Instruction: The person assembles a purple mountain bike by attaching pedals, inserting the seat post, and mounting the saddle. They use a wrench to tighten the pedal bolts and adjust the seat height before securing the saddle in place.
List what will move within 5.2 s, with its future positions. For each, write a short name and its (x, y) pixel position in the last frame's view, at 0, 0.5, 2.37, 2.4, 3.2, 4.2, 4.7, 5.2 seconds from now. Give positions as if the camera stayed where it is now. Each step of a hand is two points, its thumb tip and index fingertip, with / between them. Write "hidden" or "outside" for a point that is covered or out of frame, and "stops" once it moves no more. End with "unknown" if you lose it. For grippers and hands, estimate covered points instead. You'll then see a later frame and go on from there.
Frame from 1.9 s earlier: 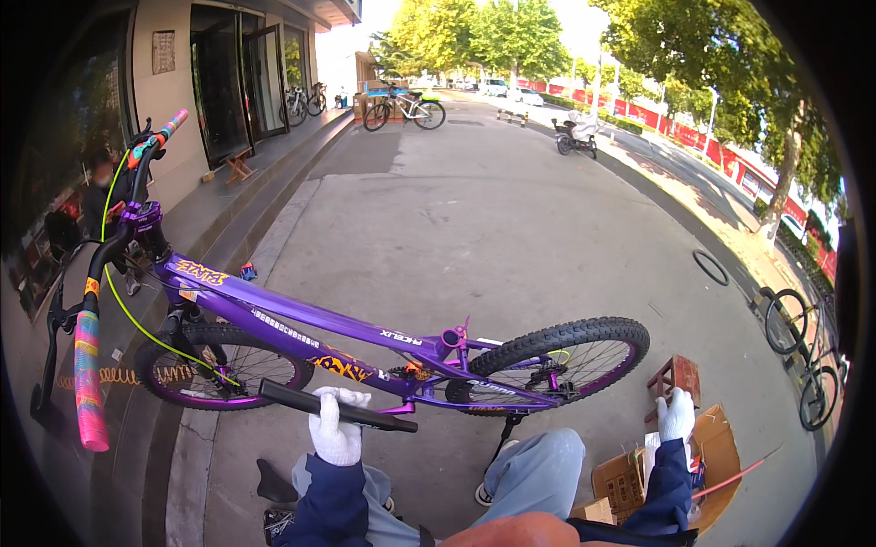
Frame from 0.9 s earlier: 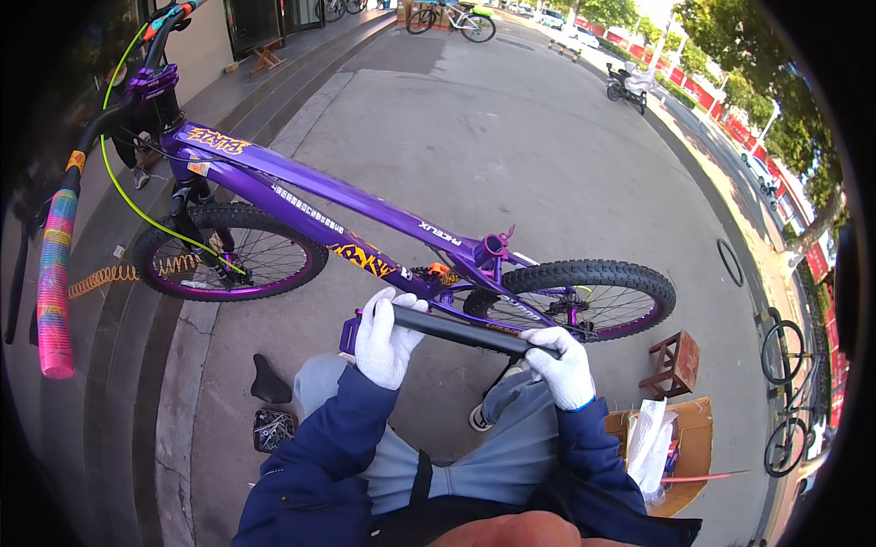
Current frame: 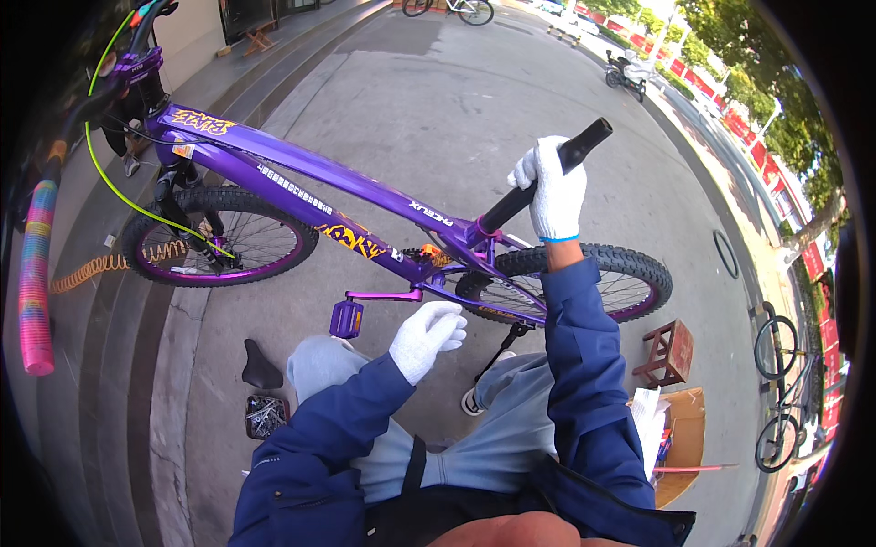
black seat post: (542, 179) (512, 203) (494, 217) stops
left hand: (452, 317)/(457, 310) (486, 238)/(480, 208) (496, 233)/(490, 216) (496, 234)/(491, 217) (496, 234)/(490, 219) (497, 235)/(491, 220) (499, 235)/(493, 218) (499, 235)/(491, 212)
right hand: (544, 142)/(543, 149) (490, 196)/(490, 182) (518, 230)/(506, 236) (506, 234)/(494, 243) (494, 239)/(477, 247) (492, 237)/(479, 248) (475, 232)/(497, 208) (466, 227)/(476, 205)

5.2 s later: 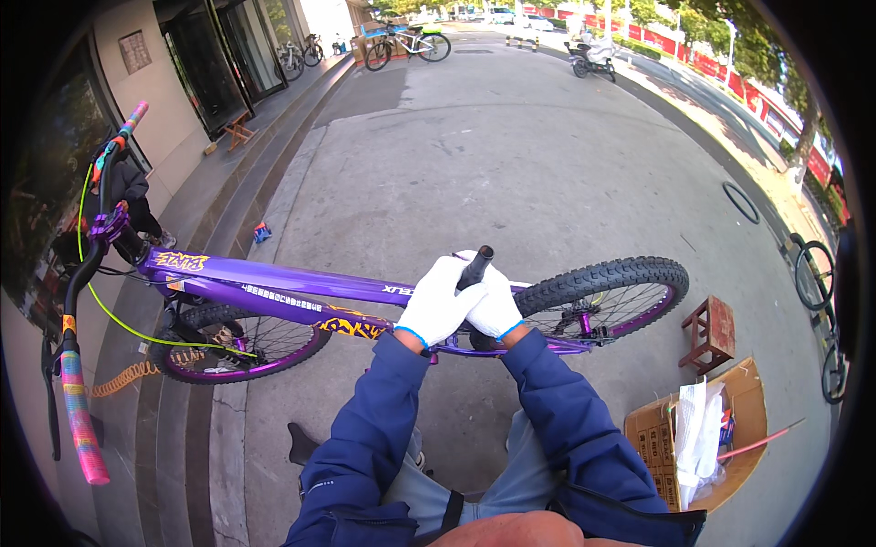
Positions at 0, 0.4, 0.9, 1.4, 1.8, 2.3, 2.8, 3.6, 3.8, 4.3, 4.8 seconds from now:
black bicycle saddle: (301, 444) (301, 444) (301, 444) (301, 444) (301, 444) (301, 444) (301, 444) (303, 447) (306, 455) (387, 436) (560, 288)
left hand: (482, 291)/(470, 268) (481, 287)/(464, 247) (487, 287)/(467, 266) (490, 287)/(462, 275) (476, 290)/(458, 270) (315, 426)/(314, 420) (414, 529)/(414, 535) (305, 456)/(306, 462) (306, 473)/(308, 469) (393, 478)/(371, 458) (469, 434)/(464, 412)
right hand: (452, 288)/(458, 262) (450, 289)/(452, 264) (454, 287)/(463, 263) (454, 289)/(451, 269) (450, 295)/(455, 270) (477, 310)/(488, 281) (481, 325)/(482, 300) (477, 327)/(478, 308) (468, 336)/(474, 308) (417, 413)/(418, 347) (569, 238)/(558, 216)

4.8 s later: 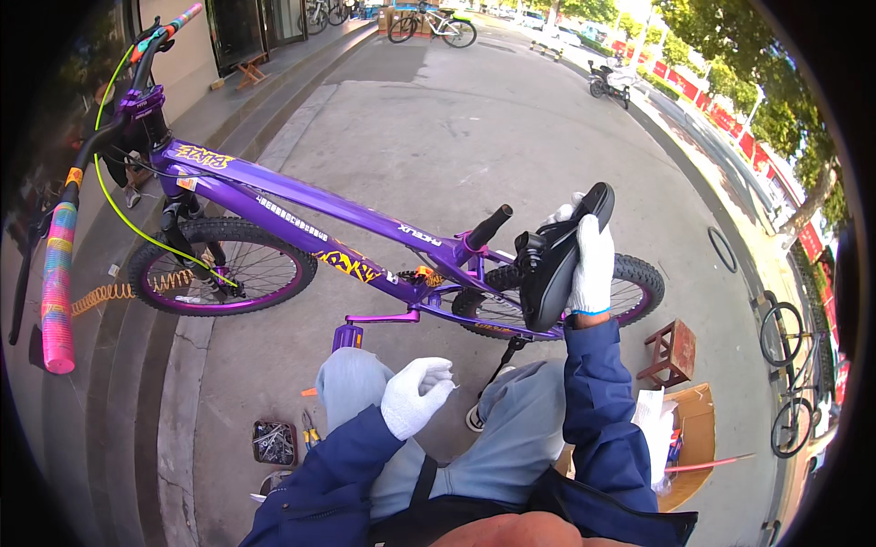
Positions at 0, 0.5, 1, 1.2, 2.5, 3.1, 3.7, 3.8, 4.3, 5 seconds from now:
black bicycle saddle: (561, 260) (535, 194) (513, 206) (518, 209) (526, 212) (513, 208) (508, 207) stops
left hand: (452, 386)/(449, 365) (451, 391)/(453, 378) (448, 388)/(450, 376) (429, 335)/(431, 318) (489, 169)/(446, 201) (494, 165)/(448, 186) (483, 163)/(447, 179) (462, 157)/(432, 187) (435, 170)/(439, 172) (441, 154)/(446, 176)
right hand: (582, 214)/(572, 197) (494, 185)/(498, 151) (492, 195)/(487, 158) (599, 183)/(589, 170) (580, 192)/(545, 176) (616, 175)/(605, 159) (550, 175)/(543, 175) (550, 175)/(542, 174) (536, 170)/(533, 168) (549, 172)/(541, 164)

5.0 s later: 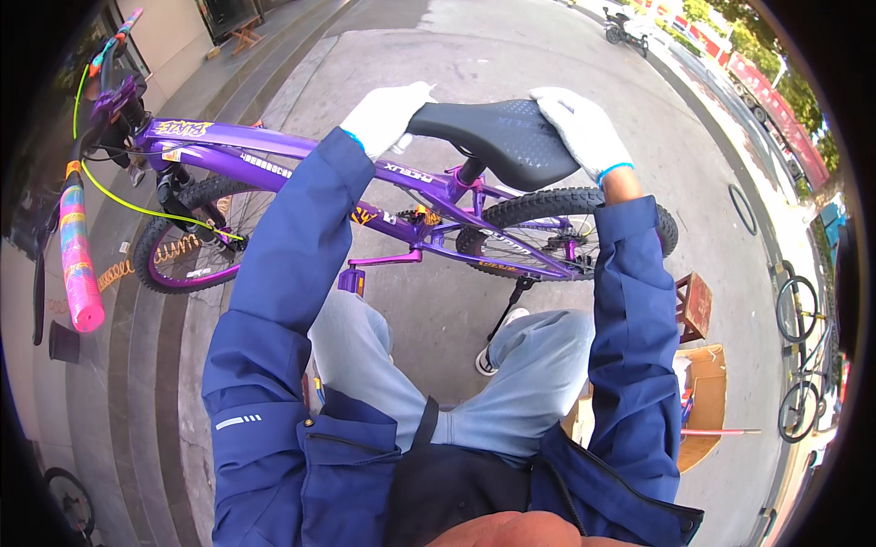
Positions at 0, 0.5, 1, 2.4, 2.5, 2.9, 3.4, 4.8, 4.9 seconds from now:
metal offset ring wrench: hidden hidden hidden hidden hidden hidden (298, 371) (535, 201) (533, 201)
left hand: (424, 90)/(433, 111) (244, 295)/(252, 284) (349, 423)/(350, 423) (356, 473)/(354, 479) (358, 470)/(355, 478) (353, 466)/(354, 467) (275, 410)/(281, 404) (459, 154)/(461, 111) (460, 154)/(461, 111)
right hand: (543, 103)/(537, 96) (562, 241)/(549, 236) (536, 266)/(529, 264) (527, 280)/(525, 278) (526, 283)/(524, 280) (514, 288)/(517, 282) (475, 279)/(474, 258) (536, 203)/(542, 194) (531, 201)/(532, 194)

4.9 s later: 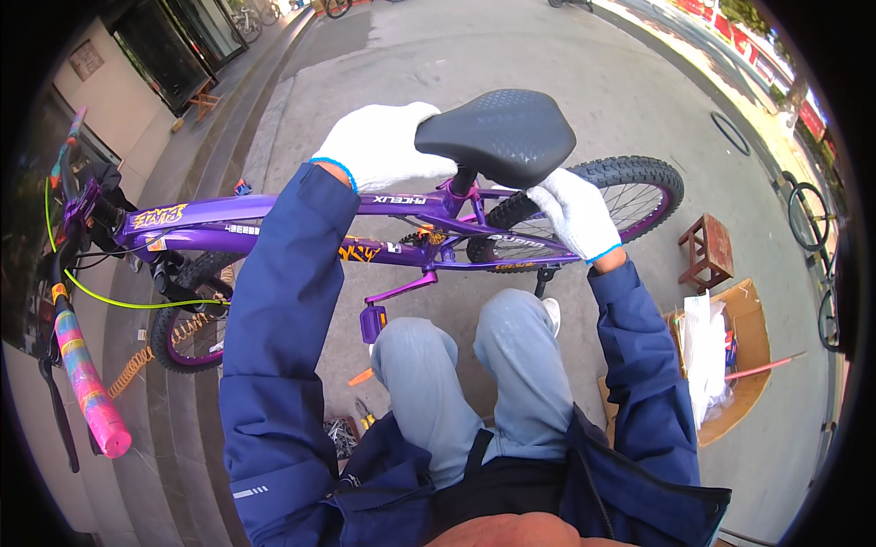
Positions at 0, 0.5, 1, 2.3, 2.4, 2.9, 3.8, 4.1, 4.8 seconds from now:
metal offset ring wrench: (534, 193) (425, 214) (525, 208) (423, 218) (460, 232) (535, 203) (457, 226) (536, 203) (456, 216)
left hand: (446, 167)/(434, 121) (443, 169)/(432, 120) (444, 167)/(434, 119) (439, 166)/(435, 118) (429, 164)/(428, 111) (357, 125)/(386, 147) (363, 121)/(392, 146) (366, 121)/(391, 148) (368, 127)/(391, 149)
right hand: (532, 194)/(531, 186) (431, 197)/(415, 205) (514, 212)/(527, 209) (419, 205)/(402, 218) (451, 216)/(440, 235) (525, 202)/(536, 196) (447, 211)/(439, 232) (528, 205)/(537, 200) (447, 192)/(440, 215)

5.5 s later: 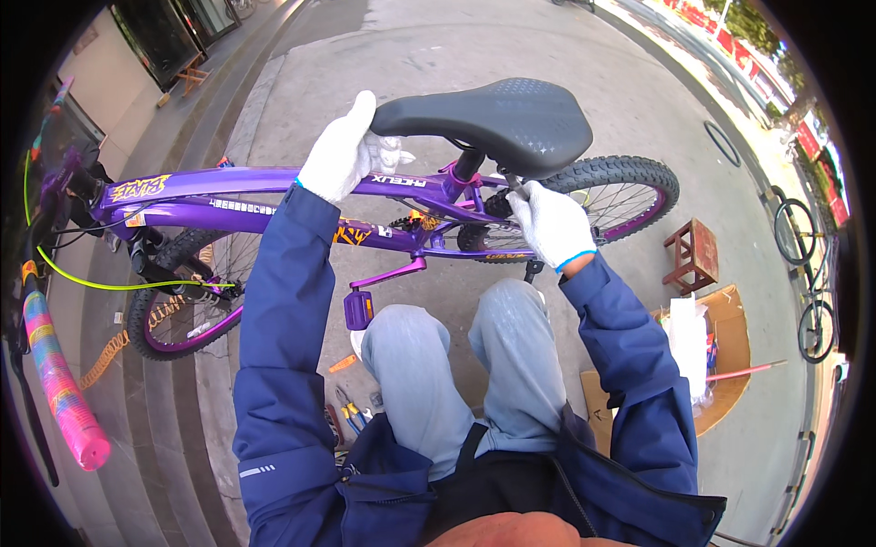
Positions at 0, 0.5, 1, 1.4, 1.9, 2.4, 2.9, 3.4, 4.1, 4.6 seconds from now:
metal offset ring wrench: (523, 196) (541, 179) (475, 193) (427, 196) (540, 186) (534, 189) (402, 183) (514, 194) (546, 195) (529, 214)
left hand: (361, 92)/(400, 118) (381, 114)/(389, 114) (384, 113)/(392, 115) (376, 112)/(399, 122) (374, 102)/(405, 122) (383, 117)/(383, 112) (386, 117)/(385, 119) (362, 131)/(370, 144) (433, 131)/(423, 100) (467, 158)/(447, 99)
right hand: (513, 198)/(522, 197) (536, 180)/(546, 181) (454, 183)/(452, 197) (427, 179)/(417, 192) (535, 185)/(543, 182) (521, 190)/(528, 183) (438, 161)/(431, 183) (501, 197)/(509, 195) (550, 207)/(562, 205) (530, 228)/(547, 241)

